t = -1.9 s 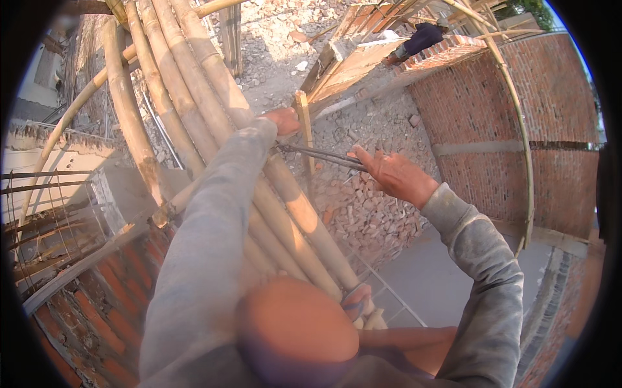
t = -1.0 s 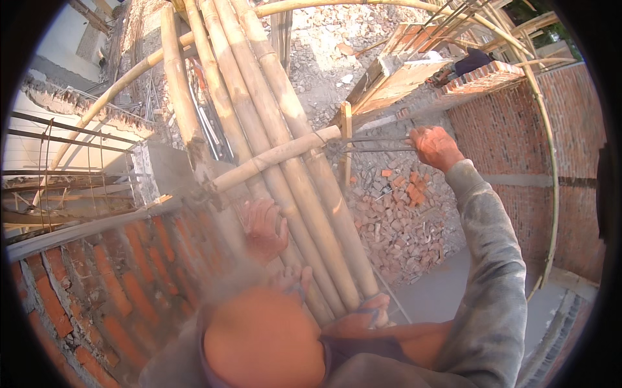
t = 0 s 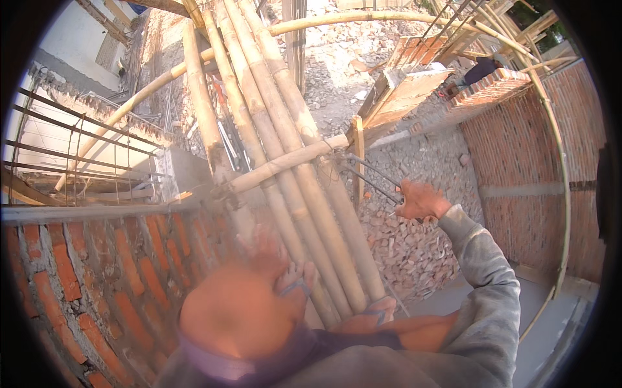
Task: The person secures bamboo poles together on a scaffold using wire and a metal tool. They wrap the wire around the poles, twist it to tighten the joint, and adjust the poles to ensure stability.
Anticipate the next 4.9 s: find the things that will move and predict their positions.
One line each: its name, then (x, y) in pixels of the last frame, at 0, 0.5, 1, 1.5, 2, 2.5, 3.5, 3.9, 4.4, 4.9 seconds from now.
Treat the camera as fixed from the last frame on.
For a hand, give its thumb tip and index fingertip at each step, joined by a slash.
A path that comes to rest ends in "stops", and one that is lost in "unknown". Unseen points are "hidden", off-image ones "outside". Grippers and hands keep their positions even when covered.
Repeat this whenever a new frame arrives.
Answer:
long metal pincers: (371, 177) (382, 182) (402, 165) (386, 162) (348, 184) (360, 174) (380, 159) (377, 170) (372, 171) (369, 169)
left hand: (280, 244)/(275, 229) (279, 243)/(273, 227) (305, 218)/(292, 192) (338, 230)/(329, 198) (305, 167)/(286, 147) (325, 210)/(327, 209) (273, 214)/(272, 196) (261, 207)/(248, 178) (253, 205)/(235, 178) (246, 200)/(203, 190)
right hand: (404, 206)/(408, 192) (419, 199)/(407, 172) (432, 198)/(423, 176) (414, 197)/(411, 178) (392, 227)/(381, 217) (391, 214)/(388, 199) (409, 188)/(407, 179) (401, 195)/(400, 189) (404, 195)/(397, 181) (401, 191)/(394, 179)

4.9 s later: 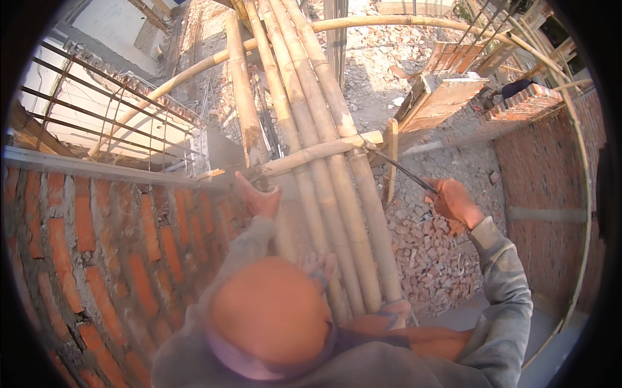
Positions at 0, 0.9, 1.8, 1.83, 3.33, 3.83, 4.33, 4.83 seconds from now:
long metal pincers: (400, 168) (408, 169) (409, 174) (409, 174) (404, 182) (409, 175) stops
right hand: (429, 193)/(424, 181) (442, 199)/(444, 187) (433, 193)/(445, 202) (431, 194)/(445, 205) (428, 226)/(431, 220) (435, 203)/(448, 197) (432, 219)/(436, 213) (435, 197)/(450, 201)

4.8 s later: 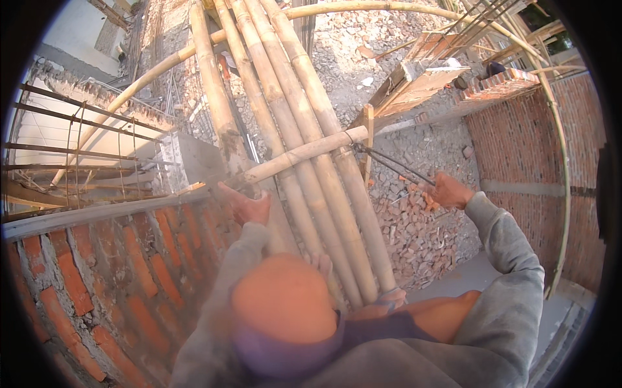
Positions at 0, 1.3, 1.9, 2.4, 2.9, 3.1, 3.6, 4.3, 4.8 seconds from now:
long metal pincers: (394, 165) (398, 182) (386, 225) (373, 214) (341, 225) (341, 233) (346, 238) (337, 237) (337, 237)
length of thin tie wire: hidden hidden hidden hidden (279, 201) (275, 186) (317, 186) (393, 203) (389, 196)
left hand: (262, 191)/(217, 184) (259, 189)/(216, 183) (361, 234)/(373, 206) (320, 223)/(323, 218) (279, 182)/(280, 179) (274, 174)/(275, 166) (322, 177)/(334, 166) (358, 283)/(375, 264) (367, 216)/(375, 214)
right hand: (422, 188)/(436, 191) (413, 216)/(411, 212) (428, 257)/(408, 256) (405, 241)/(390, 217) (379, 240)/(370, 219) (378, 240)/(370, 219) (348, 244)/(343, 229) (439, 139)/(427, 131) (414, 188)/(401, 160)

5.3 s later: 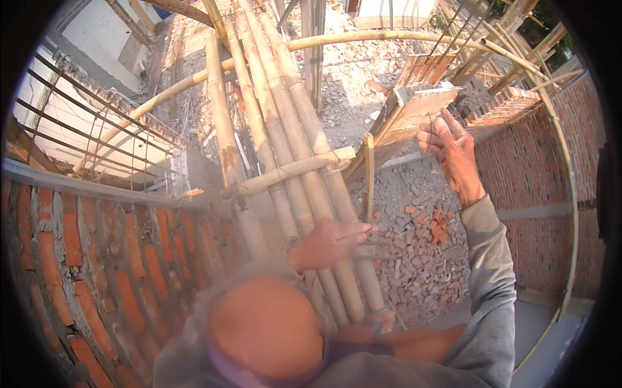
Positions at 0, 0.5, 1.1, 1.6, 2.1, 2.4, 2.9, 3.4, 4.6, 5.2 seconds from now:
long metal pincers: (360, 250) (360, 250) (360, 250) (360, 250) (360, 250) (317, 242) (321, 186) (321, 134) (347, 224) (415, 230)
length of thin tie wire: (400, 184) (391, 215) (302, 190) (298, 192) (288, 193) (198, 187) (240, 196) (252, 200) (292, 203) (297, 210)
left hand: (359, 236)/(367, 224) (380, 229)/(386, 214) (277, 203)/(282, 200) (276, 196)/(284, 194) (278, 184)/(295, 184) (184, 187)/(196, 184) (238, 202)/(235, 193) (251, 214)/(248, 202) (320, 255)/(317, 251) (319, 265)/(322, 261)
right hand: (437, 125)/(434, 119) (383, 161)/(374, 161) (328, 171)/(323, 163) (314, 179)/(314, 177) (309, 225)/(304, 201) (345, 254)/(337, 230) (338, 232)/(338, 213) (321, 170)/(324, 166) (375, 246)/(377, 235) (441, 245)/(443, 233)

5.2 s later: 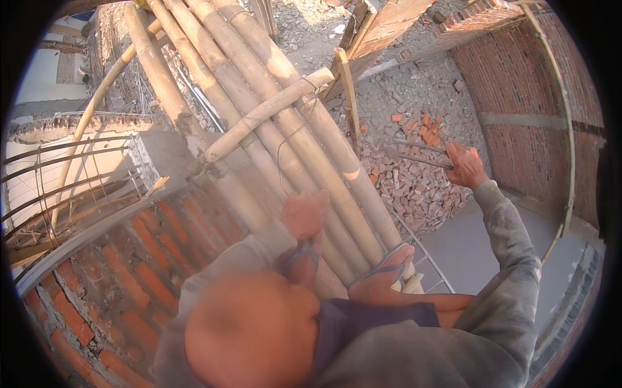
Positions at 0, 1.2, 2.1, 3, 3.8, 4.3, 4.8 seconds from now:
long metal pincers: (420, 152) (361, 245) (328, 280) stops
length of thin tie wire: (280, 155) (283, 153) (309, 151) (280, 117) (261, 122) (262, 120) (265, 124)
left hand: (321, 211)/(323, 205) (314, 219)/(320, 203) (268, 123)/(285, 129) (243, 107)/(252, 97) (257, 151)/(264, 144) (255, 135)/(259, 127) (255, 129)/(259, 123)
right hand: (449, 166)/(450, 153) (394, 236)/(394, 225) (329, 157)/(317, 146) (300, 125)/(301, 125) (281, 96)/(272, 93) (273, 90)/(273, 91) (274, 99)/(273, 98)

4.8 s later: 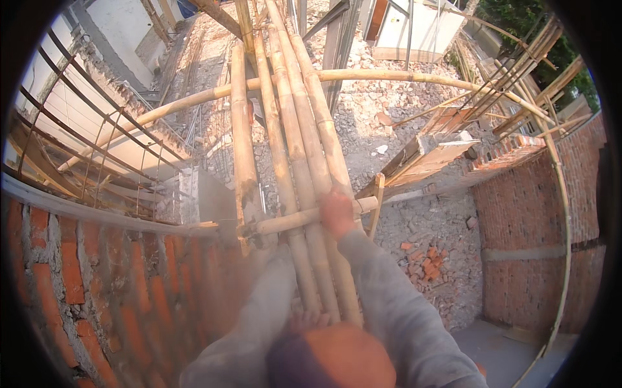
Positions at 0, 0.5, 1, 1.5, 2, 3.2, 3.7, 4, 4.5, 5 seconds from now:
left hand: (292, 219)/(297, 215) (288, 224)/(292, 221) (286, 241)/(286, 234) (278, 238)/(282, 230) (295, 221)/(292, 215) (295, 225)/(292, 224) (299, 224)/(298, 222) (302, 229)/(299, 224) (299, 227)/(313, 216) (302, 227)/(308, 218)
right hand: (326, 204)/(325, 203) (334, 218)/(334, 213) (320, 219)/(326, 219) (320, 222)/(321, 220) (307, 233)/(307, 234) (307, 250)/(310, 250) (297, 262)/(300, 246) (300, 266)/(303, 248) (300, 264)/(302, 247) (303, 247)/(304, 245)

